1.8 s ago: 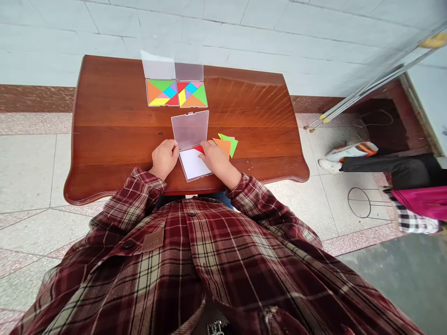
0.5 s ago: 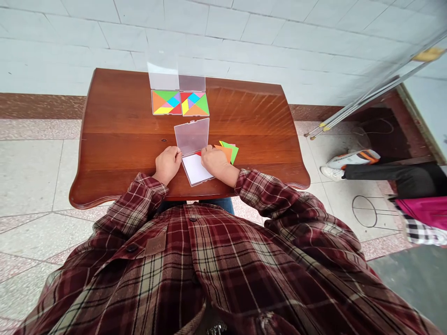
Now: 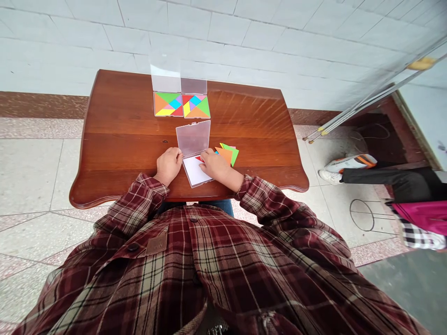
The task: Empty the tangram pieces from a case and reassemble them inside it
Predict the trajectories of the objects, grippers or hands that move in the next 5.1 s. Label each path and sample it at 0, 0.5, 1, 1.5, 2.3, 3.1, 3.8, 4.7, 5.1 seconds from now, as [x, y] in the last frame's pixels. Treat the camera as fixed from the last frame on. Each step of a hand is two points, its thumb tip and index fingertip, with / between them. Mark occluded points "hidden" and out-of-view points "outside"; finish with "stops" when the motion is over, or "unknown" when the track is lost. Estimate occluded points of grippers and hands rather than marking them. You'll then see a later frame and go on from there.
red triangle tangram piece: [199, 158] [203, 162] hidden hidden [195, 177] stops
large orange triangle tangram piece: [226, 154] [226, 154] [226, 154] [226, 154] [226, 154] [226, 154] [228, 155] [217, 162] [217, 162]
right hand: [203, 163]/[202, 158] [205, 164]/[203, 158] [207, 164]/[203, 159] [209, 152]/[205, 150] [200, 175]/[193, 174] [214, 165]/[209, 163] [228, 156]/[227, 150] [217, 160]/[219, 160] [218, 161]/[218, 160]

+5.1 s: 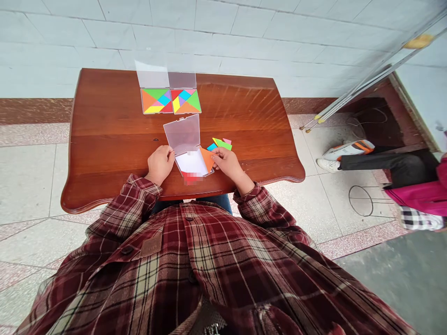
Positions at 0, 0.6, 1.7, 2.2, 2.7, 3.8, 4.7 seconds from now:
right hand: [211, 157]/[211, 157] [209, 156]/[212, 156] [212, 155]/[214, 154] [211, 154]/[213, 155] [211, 155]/[212, 154] [198, 164]/[197, 161] [203, 166]/[201, 162]

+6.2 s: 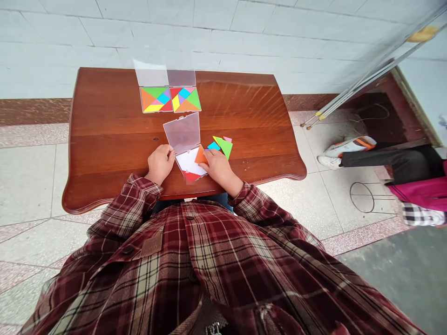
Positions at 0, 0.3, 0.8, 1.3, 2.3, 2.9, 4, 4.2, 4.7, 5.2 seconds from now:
large green triangle tangram piece: [225, 146] [225, 146] [224, 143] [203, 151] [187, 158] [188, 156] [190, 153] stops
right hand: [200, 164]/[203, 155] [205, 159]/[207, 152] [221, 150]/[227, 141] [208, 151]/[202, 153] [198, 159]/[191, 156] [195, 164]/[191, 153] [206, 165]/[204, 154] [201, 165]/[200, 155] [195, 163]/[196, 153] [232, 147]/[230, 143]

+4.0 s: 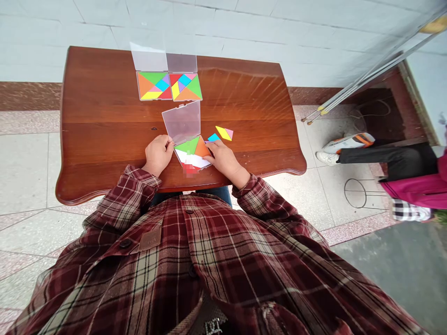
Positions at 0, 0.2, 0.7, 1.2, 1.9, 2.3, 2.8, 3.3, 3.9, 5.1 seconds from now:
yellow parallelogram tangram piece: [223, 133] [223, 133] [223, 133] [223, 133] [222, 130] [222, 130] [223, 128] [226, 129] [212, 141] [203, 162]
right hand: [205, 158]/[204, 146] [200, 157]/[200, 147] [194, 155]/[195, 145] [233, 139]/[231, 135] [221, 136]/[227, 129] [222, 136]/[227, 129] [230, 132]/[227, 133] [231, 129]/[227, 131] [216, 145]/[212, 141] [211, 154]/[205, 158]

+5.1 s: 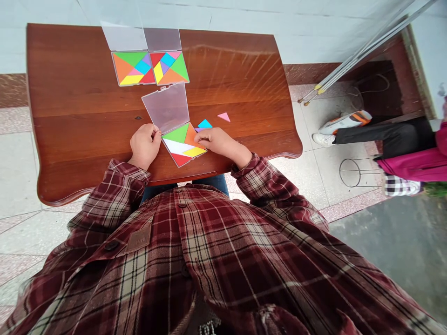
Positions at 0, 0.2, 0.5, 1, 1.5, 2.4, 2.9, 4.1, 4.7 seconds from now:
blue square tangram piece: [205, 125] [205, 125] [205, 125] [205, 125] [205, 124] [207, 128] [177, 148] stops
right hand: [201, 143]/[196, 147] [199, 144]/[194, 148] [195, 152]/[188, 153] [196, 148]/[190, 150] [208, 126]/[205, 123] [207, 132]/[208, 125] [182, 153]/[182, 144] [186, 147]/[183, 143] [186, 150]/[180, 146]

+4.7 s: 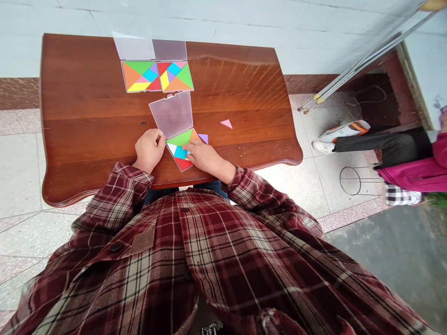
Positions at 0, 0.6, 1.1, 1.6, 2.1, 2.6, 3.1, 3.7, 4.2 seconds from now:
small purple triangle tangram piece: [204, 138] [203, 137] [204, 137] [203, 135] [194, 146] [193, 152] [191, 153] hidden hidden
right hand: [190, 154]/[184, 150] [206, 139]/[206, 137] [207, 141]/[207, 136] [208, 137]/[206, 137] [199, 147]/[201, 149] [200, 149]/[198, 153] [196, 148]/[192, 152] [186, 149]/[180, 150] [184, 151]/[176, 152]

